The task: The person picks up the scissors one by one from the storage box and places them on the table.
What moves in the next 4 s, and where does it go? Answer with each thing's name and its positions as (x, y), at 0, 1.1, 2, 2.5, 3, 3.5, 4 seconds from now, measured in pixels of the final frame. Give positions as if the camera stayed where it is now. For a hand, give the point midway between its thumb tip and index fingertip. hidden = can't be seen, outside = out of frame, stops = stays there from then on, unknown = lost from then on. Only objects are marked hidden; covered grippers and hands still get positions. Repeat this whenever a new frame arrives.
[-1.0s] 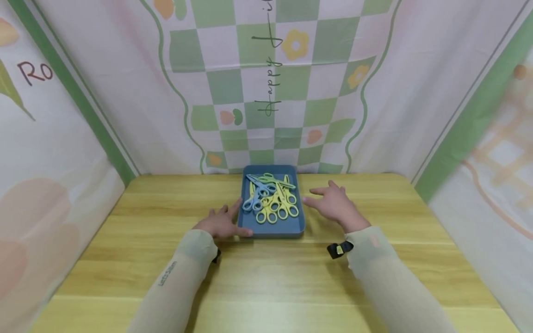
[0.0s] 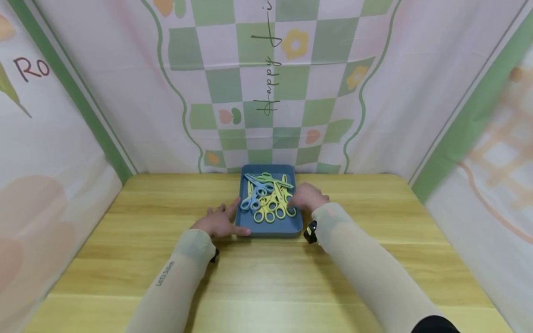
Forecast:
yellow plastic scissors: (282, 203) (281, 206) (284, 202) (289, 198) (299, 198) (322, 197) (346, 202)
right hand: (303, 205) (302, 212) (304, 208) (307, 204) (315, 207) (337, 208) (360, 213)

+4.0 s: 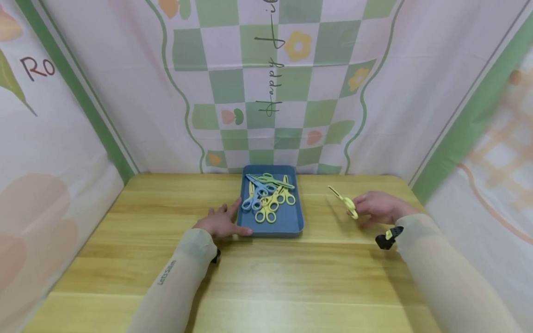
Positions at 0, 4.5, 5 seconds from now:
yellow plastic scissors: (347, 203) (376, 231) (374, 230)
right hand: (361, 214) (381, 214) (327, 199)

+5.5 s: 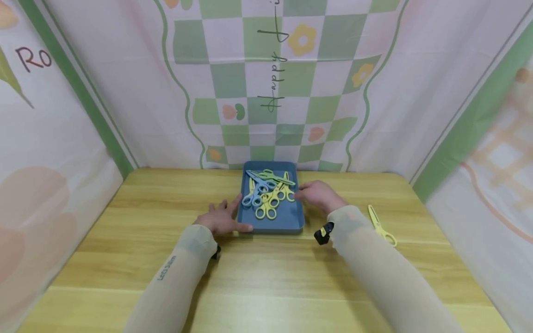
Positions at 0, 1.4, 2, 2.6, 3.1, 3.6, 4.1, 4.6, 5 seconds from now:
yellow plastic scissors: (272, 194) (280, 200) (279, 197) (284, 195) (287, 194) (292, 196) (294, 198) (307, 193) (331, 183)
right hand: (306, 193) (300, 206) (301, 203) (305, 198) (308, 198) (312, 200) (314, 206) (323, 203) (345, 195)

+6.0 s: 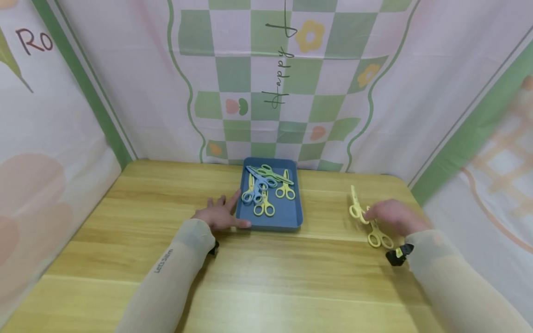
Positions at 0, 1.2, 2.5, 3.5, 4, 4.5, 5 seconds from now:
yellow plastic scissors: (357, 207) (351, 226) stops
right hand: (376, 219) (372, 231) (389, 236) (389, 237) (374, 209) (337, 179) (298, 186)

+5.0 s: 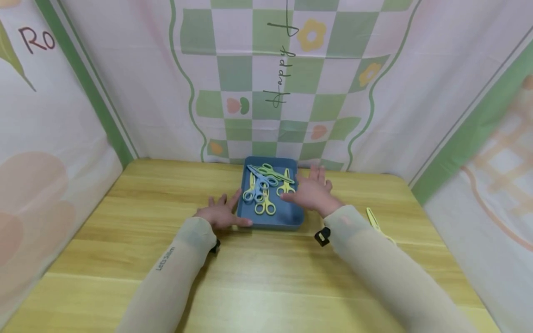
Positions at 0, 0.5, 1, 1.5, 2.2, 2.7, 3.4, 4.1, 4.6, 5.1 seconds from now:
yellow plastic scissors: (266, 201) (266, 201) (266, 200) (267, 202) (271, 207) (273, 205) (278, 205) (292, 200) (316, 187) (327, 202)
right hand: (299, 185) (289, 203) (283, 204) (289, 201) (293, 204) (298, 205) (305, 202) (321, 200) (347, 192) (357, 207)

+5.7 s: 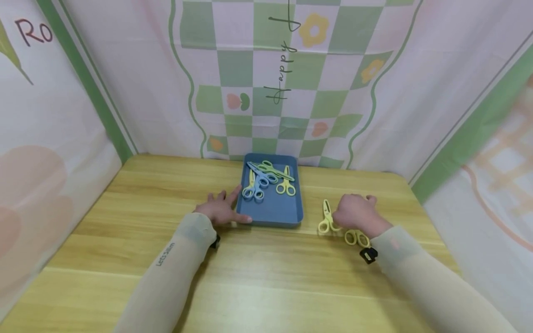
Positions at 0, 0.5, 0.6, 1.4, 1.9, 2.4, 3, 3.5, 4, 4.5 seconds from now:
yellow plastic scissors: (328, 218) (326, 223) (326, 223) (328, 224) (328, 225) (325, 229) stops
right hand: (354, 219) (352, 222) (351, 222) (338, 225) (336, 214) (310, 193) (299, 200) stops

